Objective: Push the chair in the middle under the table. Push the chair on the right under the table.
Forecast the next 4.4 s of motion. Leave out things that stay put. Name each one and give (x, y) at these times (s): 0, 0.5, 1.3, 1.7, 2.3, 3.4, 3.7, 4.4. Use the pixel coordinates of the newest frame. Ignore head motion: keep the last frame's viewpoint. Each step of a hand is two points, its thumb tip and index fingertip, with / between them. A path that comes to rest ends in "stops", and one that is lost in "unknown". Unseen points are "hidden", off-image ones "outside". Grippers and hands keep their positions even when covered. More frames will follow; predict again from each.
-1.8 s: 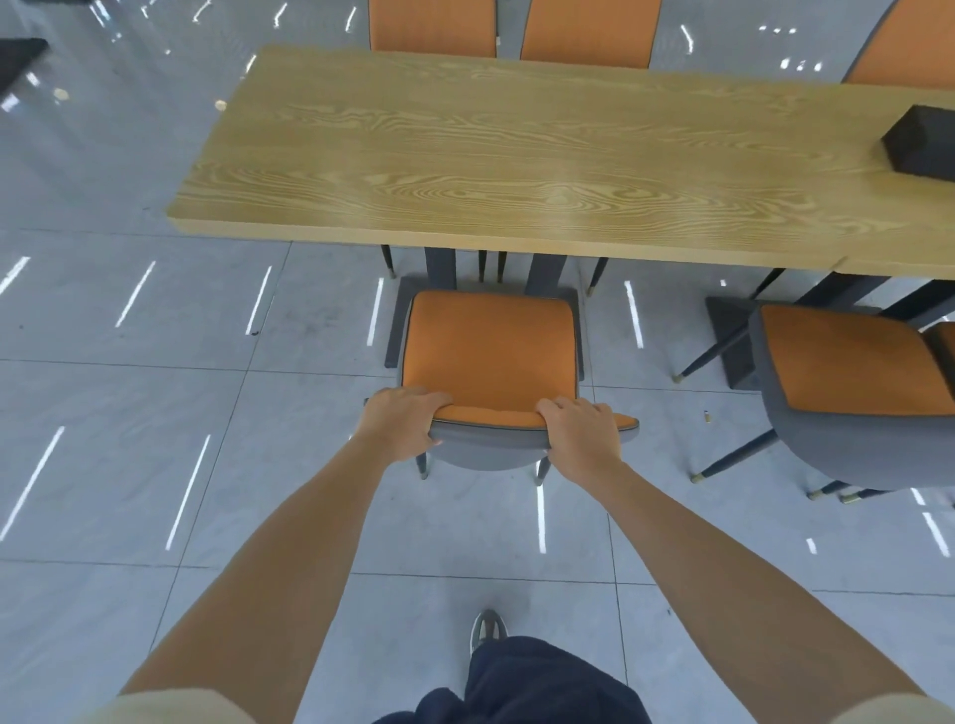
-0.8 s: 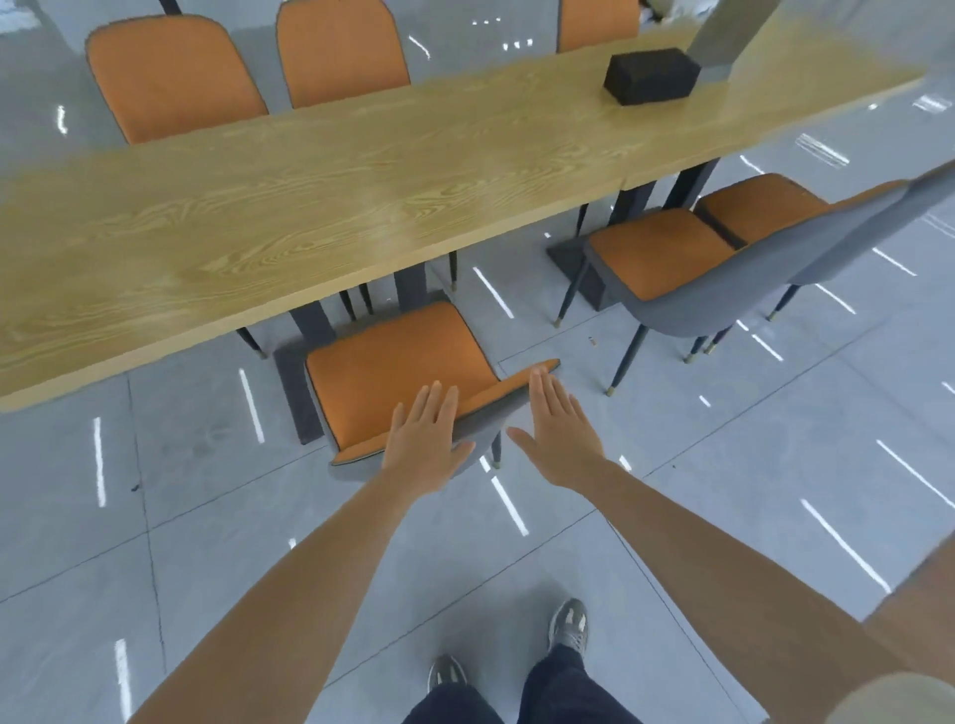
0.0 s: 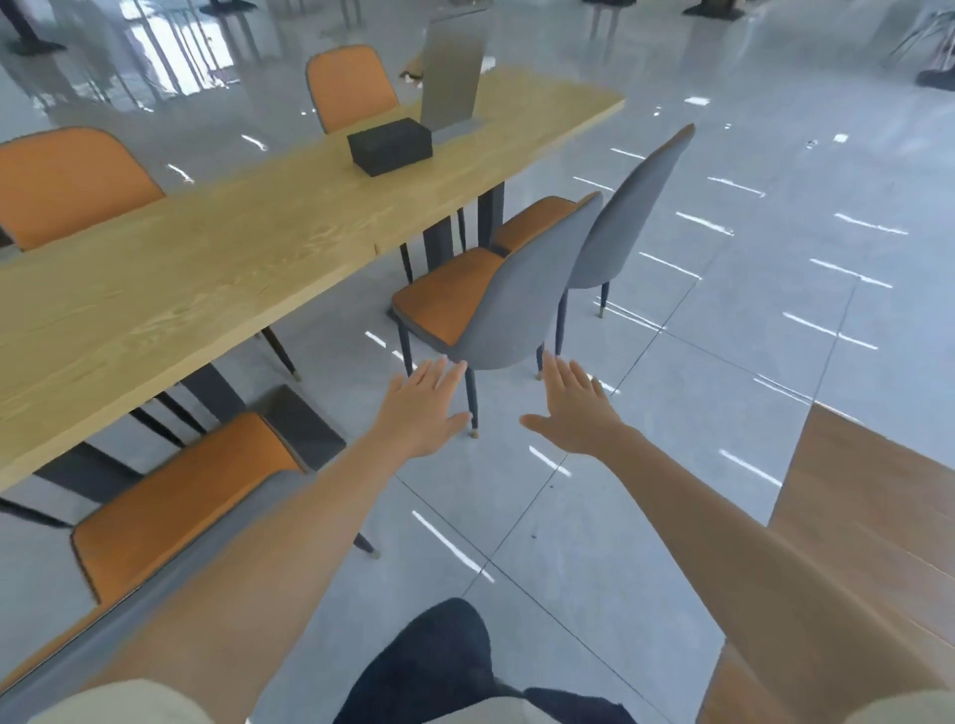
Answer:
orange and grey chair: (485, 303) (485, 303) (478, 308) (483, 313) (446, 353) (429, 355) (432, 348) (438, 344)
left hand: (465, 406)/(458, 354) (539, 279)/(525, 244) (534, 262)/(521, 250) (540, 269)/(534, 263) (504, 319)/(491, 303) (463, 328)/(450, 318) (499, 300)/(479, 298) (630, 188)/(609, 163)
right hand: (521, 410)/(549, 347) (581, 281)/(593, 230) (586, 221)/(560, 209) (591, 231)/(567, 230) (549, 268)/(528, 268) (524, 274)/(500, 269) (533, 260)/(512, 250) (652, 168)/(648, 133)

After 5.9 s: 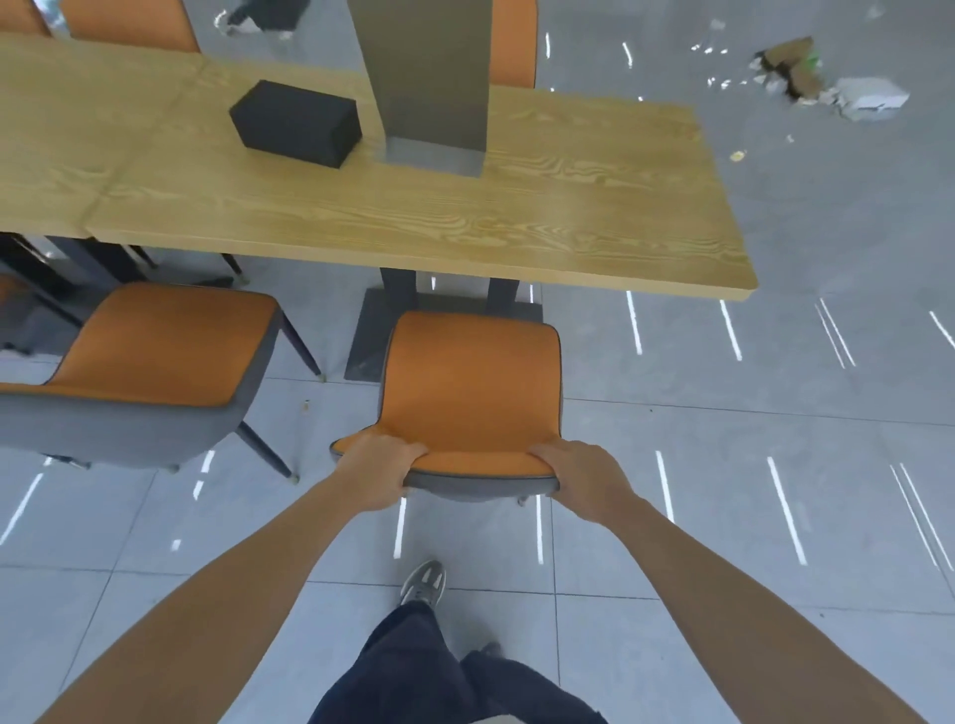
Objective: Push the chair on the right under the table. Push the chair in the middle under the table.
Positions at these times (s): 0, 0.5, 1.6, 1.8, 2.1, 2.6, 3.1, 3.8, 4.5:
orange and grey chair: (472, 406) (429, 405) (425, 394) (425, 394) (417, 372) stops
left hand: (410, 475)/(423, 455) (346, 467)/(375, 444) (339, 460)/(340, 412) (365, 448)/(360, 399) (441, 434)/(426, 371) (652, 391)/(649, 328) (771, 231)/(764, 188) (794, 130)/(777, 98) (734, 36)/(710, 16)
right hand: (549, 479)/(521, 450) (487, 459)/(462, 436) (434, 463)/(442, 429) (435, 462)/(448, 441) (531, 462)/(559, 403) (737, 424)/(790, 371) (836, 247)/(892, 200) (862, 121)/(882, 78) (769, 25)/outside

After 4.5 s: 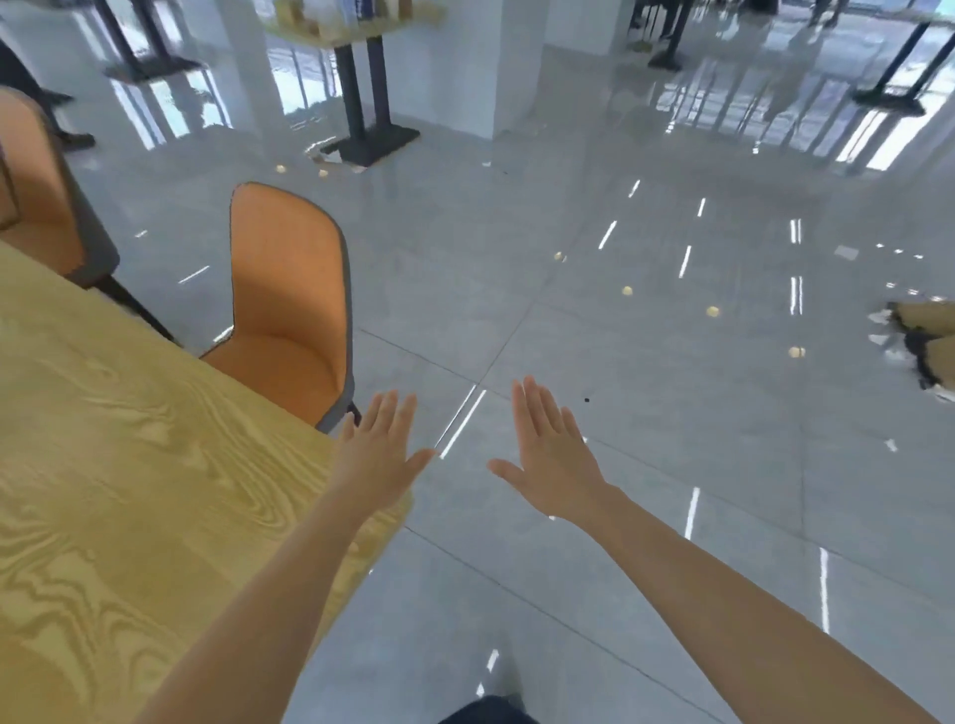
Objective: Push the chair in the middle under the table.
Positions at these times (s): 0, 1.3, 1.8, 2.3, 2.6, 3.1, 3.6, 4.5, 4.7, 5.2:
orange and grey chair: (45, 202) (45, 202) (45, 202) (45, 202) (45, 202) (45, 202) (25, 204) (85, 251) (103, 269) (118, 293)
left hand: (430, 439)/(407, 385) (291, 204)/(250, 194) (231, 143)/(194, 135) (162, 113)/(125, 107) (92, 96)/(53, 92) (60, 115)/(16, 113) (51, 128)/(44, 132) (115, 146)/(112, 151) (132, 151)/(127, 158) (145, 157)/(139, 164)
right hand: (488, 453)/(518, 378) (308, 180)/(283, 141) (248, 125)/(225, 94) (175, 95)/(145, 68) (106, 85)/(70, 59) (45, 96)/outside (24, 109)/(8, 116) (82, 126)/(73, 136) (91, 135)/(85, 145) (102, 143)/(94, 152)

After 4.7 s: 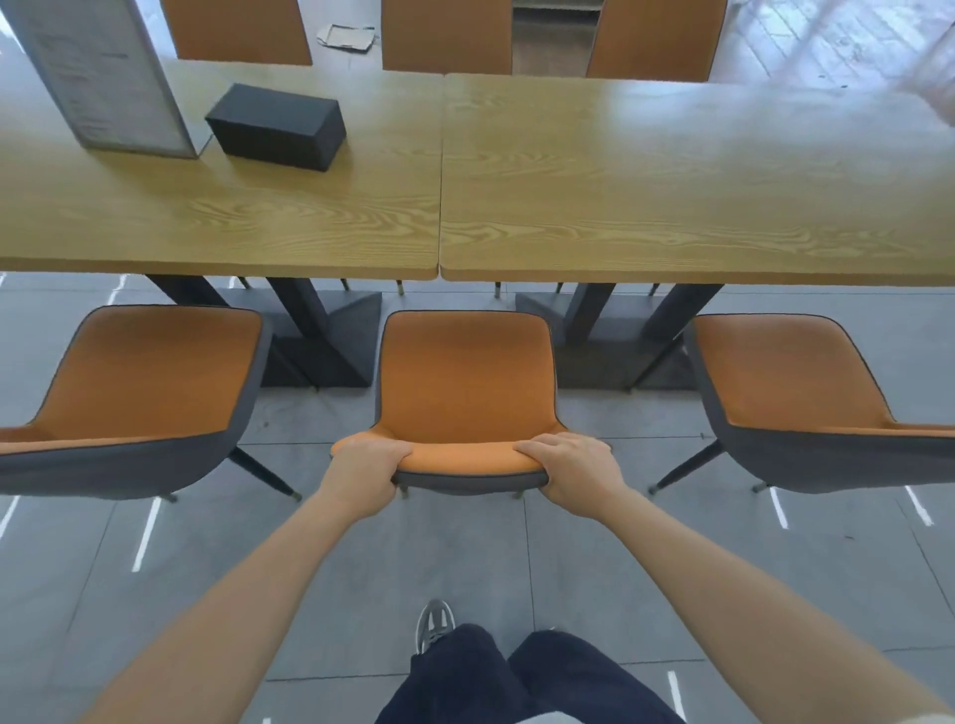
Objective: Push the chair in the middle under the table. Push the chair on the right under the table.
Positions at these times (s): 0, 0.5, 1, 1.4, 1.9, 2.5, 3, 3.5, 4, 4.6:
orange and grey chair: (466, 400) (436, 398) (433, 396) (435, 387) stops
orange and grey chair: (806, 400) (806, 400) (806, 400) (806, 400) (806, 400) (806, 400) (806, 400) (804, 398) (802, 409) (740, 422)
left hand: (383, 471)/(400, 461) (340, 471)/(356, 459) (329, 458)/(365, 437) (421, 462)/(415, 401) (690, 438)/(687, 371) outside outside outside outside (904, 499)/(898, 486)
right hand: (539, 468)/(511, 439) (488, 462)/(462, 432) (460, 465)/(449, 433) (467, 456)/(486, 396) (756, 456)/(814, 400) outside outside outside outside outside

